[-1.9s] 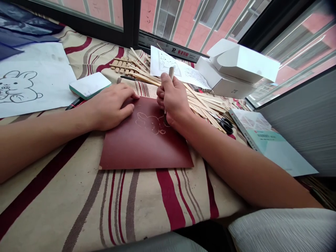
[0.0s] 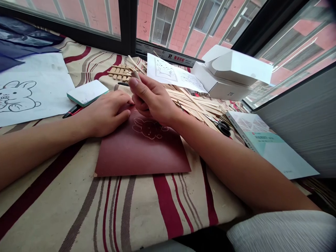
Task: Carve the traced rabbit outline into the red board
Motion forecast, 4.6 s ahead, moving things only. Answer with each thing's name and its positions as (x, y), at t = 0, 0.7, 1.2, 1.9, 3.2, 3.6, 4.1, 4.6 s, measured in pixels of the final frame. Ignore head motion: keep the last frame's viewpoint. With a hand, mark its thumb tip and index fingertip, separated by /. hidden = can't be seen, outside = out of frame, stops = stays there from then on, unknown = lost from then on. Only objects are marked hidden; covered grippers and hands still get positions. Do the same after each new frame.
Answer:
wooden-handled carving knife: (145, 97) (142, 102) (149, 101) (147, 102) (148, 101) (171, 111) (188, 76) (159, 96)
right hand: (122, 71)/(140, 93) (121, 81)/(135, 99) (131, 73)/(144, 93) (130, 75)/(142, 93) (134, 64)/(145, 92) (148, 89)/(162, 108) (176, 43)/(179, 71) (153, 47)/(154, 90)

